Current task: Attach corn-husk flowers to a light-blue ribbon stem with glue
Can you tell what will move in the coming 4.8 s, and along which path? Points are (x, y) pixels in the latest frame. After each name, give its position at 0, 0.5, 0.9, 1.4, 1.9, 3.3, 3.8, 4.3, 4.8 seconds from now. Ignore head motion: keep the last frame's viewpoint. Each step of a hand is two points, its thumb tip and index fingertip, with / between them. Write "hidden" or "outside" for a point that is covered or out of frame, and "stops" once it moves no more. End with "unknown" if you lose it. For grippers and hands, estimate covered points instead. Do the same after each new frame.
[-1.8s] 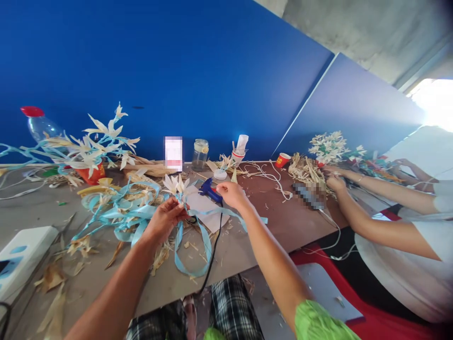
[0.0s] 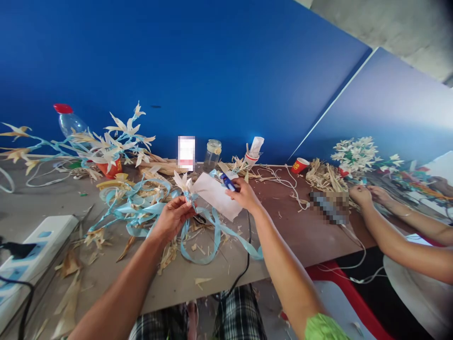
corn-husk flower sprig with blue stem: (185, 187) (167, 184) (179, 186) (165, 183) (180, 182) (186, 188) stops
blue hot glue gun: (228, 183) (214, 202) (212, 206) (216, 204) (235, 197) (221, 207) stops
white paper sheet: (216, 195) (204, 193) (214, 195) stops
left hand: (192, 203)/(189, 204) (177, 199)/(174, 197) (186, 204)/(183, 204) (173, 195)/(168, 194) (189, 201)/(186, 200) (189, 200)/(188, 201) stops
right hand: (225, 191)/(229, 186) (215, 217)/(214, 203) (213, 220)/(211, 207) (214, 217)/(213, 204) (237, 200)/(223, 201) (213, 216)/(212, 213) stops

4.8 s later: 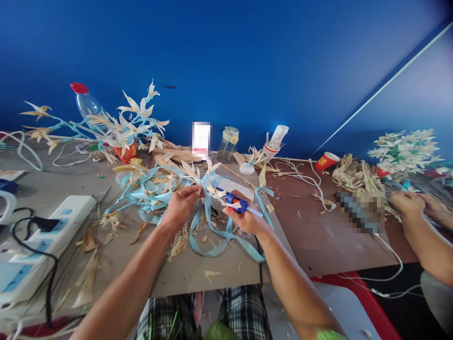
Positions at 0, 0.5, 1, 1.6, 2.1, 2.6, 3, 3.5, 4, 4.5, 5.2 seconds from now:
corn-husk flower sprig with blue stem: (200, 175) (200, 175) (199, 175) (203, 175) (207, 176) (210, 176) (211, 175) (216, 179) (212, 182) (208, 181) (216, 179)
blue hot glue gun: (235, 202) (233, 202) (241, 198) (240, 188) (250, 191) stops
left hand: (203, 192)/(204, 189) (203, 192)/(204, 189) (202, 191)/(204, 188) (202, 192)/(203, 189) (206, 192)/(207, 190) (209, 193)/(211, 191) (210, 194)/(211, 192) (213, 197)/(216, 199) (214, 199)/(212, 203) (213, 198)/(210, 199) (211, 197)/(213, 190)
right hand: (225, 208)/(228, 206) (224, 209)/(225, 206) (231, 206)/(229, 197) (239, 196)/(243, 188) (215, 198)/(213, 206) (222, 195)/(216, 188) (219, 203)/(214, 197) (220, 213)/(214, 209) (209, 218)/(209, 215) (216, 206)/(218, 207) (223, 203)/(225, 206)

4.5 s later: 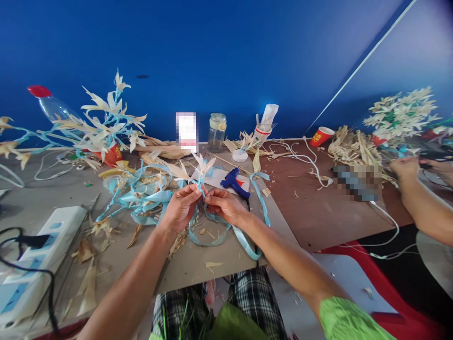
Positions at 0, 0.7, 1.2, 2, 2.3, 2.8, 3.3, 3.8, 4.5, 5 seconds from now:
corn-husk flower sprig with blue stem: (196, 176) (204, 172) (197, 177) (194, 184) (193, 183) (188, 185) (210, 172) (208, 170) (205, 172) (203, 174)
long light-blue ribbon: (227, 230) (230, 226) (229, 229) (230, 231) (230, 231) (231, 228) (232, 223) (232, 220) (231, 218) (229, 218)
left hand: (203, 192)/(200, 194) (201, 191)/(203, 184) (202, 190)/(200, 193) (208, 194)/(203, 193) (208, 193)/(204, 189) unknown
right hand: (207, 199)/(211, 200) (214, 196)/(217, 199) (209, 204)/(213, 204) (210, 205)/(211, 208) (211, 205)/(211, 208) (217, 198)/(221, 199) (226, 190)/(227, 193) (228, 185)/(229, 189) (228, 189)/(227, 193) (223, 190)/(225, 195)

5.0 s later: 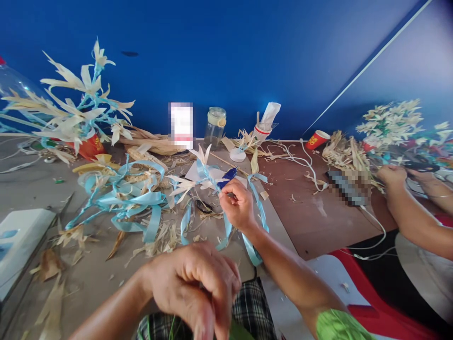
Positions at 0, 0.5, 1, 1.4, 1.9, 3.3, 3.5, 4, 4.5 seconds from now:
long light-blue ribbon: (228, 227) (230, 231) (231, 237) (231, 239) (230, 239) (231, 237) (231, 238) (229, 241) (231, 238)
left hand: (221, 325)/outside (207, 195)/(209, 185) (202, 192)/(213, 188) (205, 191)/(203, 196) (207, 193)/(202, 196) (198, 190)/(202, 188) (203, 193)/(200, 195) (207, 194)/(200, 197) (201, 191)/(204, 186)
right hand: (222, 194)/(224, 200) (219, 195)/(222, 201) (212, 202)/(218, 208) (207, 206)/(211, 210) (211, 204)/(212, 209) (214, 200)/(218, 206) (210, 203)/(215, 209) (211, 207)/(211, 212) (217, 198)/(219, 204)

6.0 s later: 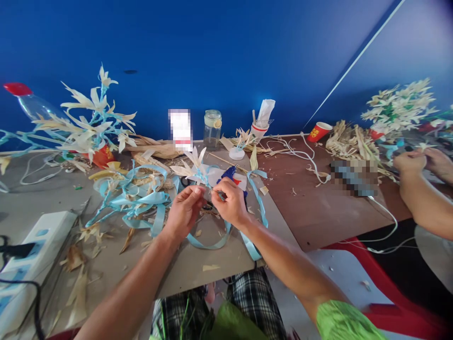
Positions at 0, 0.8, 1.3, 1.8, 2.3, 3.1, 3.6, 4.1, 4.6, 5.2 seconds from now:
corn-husk flower sprig with blue stem: (196, 170) (188, 175) (191, 174) (196, 176) (198, 178) (200, 175) (199, 175) (198, 174) (190, 174) (189, 174)
right hand: (215, 193)/(216, 197) (208, 196)/(208, 201) (208, 196)/(207, 203) (207, 196)/(208, 202) (206, 200)/(207, 205) (207, 198)/(208, 203) (207, 196)/(208, 201) (206, 196)/(208, 201) (204, 196)/(206, 198) (207, 196)/(210, 199)

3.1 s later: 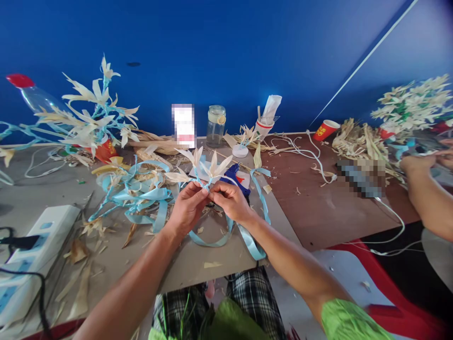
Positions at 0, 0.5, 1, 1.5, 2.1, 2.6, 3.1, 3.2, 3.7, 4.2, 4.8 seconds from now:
corn-husk flower sprig with blue stem: (202, 172) (202, 171) (200, 171) (193, 171) (191, 171) (200, 169) (200, 170) (200, 169) (198, 170) (184, 175) (189, 169)
left hand: (208, 190)/(204, 188) (209, 190)/(205, 188) (208, 189)/(204, 189) (203, 184)/(201, 186) (202, 184)/(200, 185) (211, 190)/(209, 190) (206, 187)/(206, 186) (207, 187)/(205, 190) (208, 188)/(207, 193) (204, 187)/(202, 198) (202, 185)/(199, 193)
right hand: (209, 195)/(210, 200) (210, 194)/(211, 199) (208, 193)/(210, 198) (207, 193)/(209, 195) (209, 193)/(212, 197) (210, 191)/(214, 194) (208, 192)/(211, 196) (208, 193)/(211, 196) (207, 192)/(209, 196) (209, 193)/(208, 198) (225, 177)/(225, 172)

